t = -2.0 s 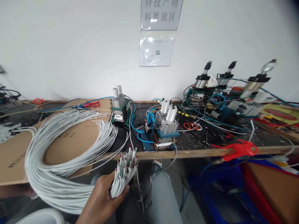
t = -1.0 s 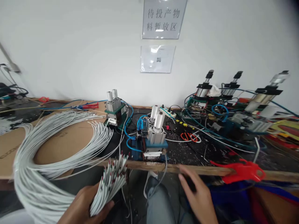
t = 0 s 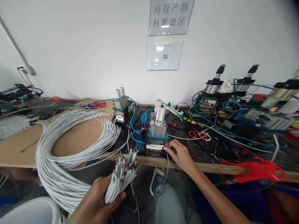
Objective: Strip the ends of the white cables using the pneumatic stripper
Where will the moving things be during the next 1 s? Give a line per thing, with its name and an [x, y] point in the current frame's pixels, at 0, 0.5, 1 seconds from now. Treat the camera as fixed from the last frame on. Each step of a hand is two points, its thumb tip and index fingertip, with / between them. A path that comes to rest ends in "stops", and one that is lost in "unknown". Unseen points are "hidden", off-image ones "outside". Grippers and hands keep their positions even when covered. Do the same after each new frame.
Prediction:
bundle of white cables: [118, 182] [118, 189] [124, 185]
left hand: [120, 189]/[119, 194] [119, 195]/[123, 195] [126, 191]/[121, 201]
right hand: [165, 147]/[170, 152] [187, 168]/[187, 165] outside/[167, 222]

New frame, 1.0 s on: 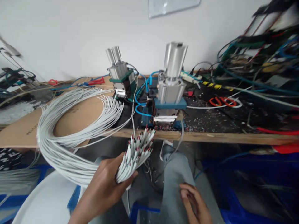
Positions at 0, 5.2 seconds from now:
bundle of white cables: [129, 163] [95, 115]
left hand: [132, 169]/[127, 178] [142, 125]/[141, 118]
right hand: [182, 196]/[180, 190] [163, 130]/[160, 124]

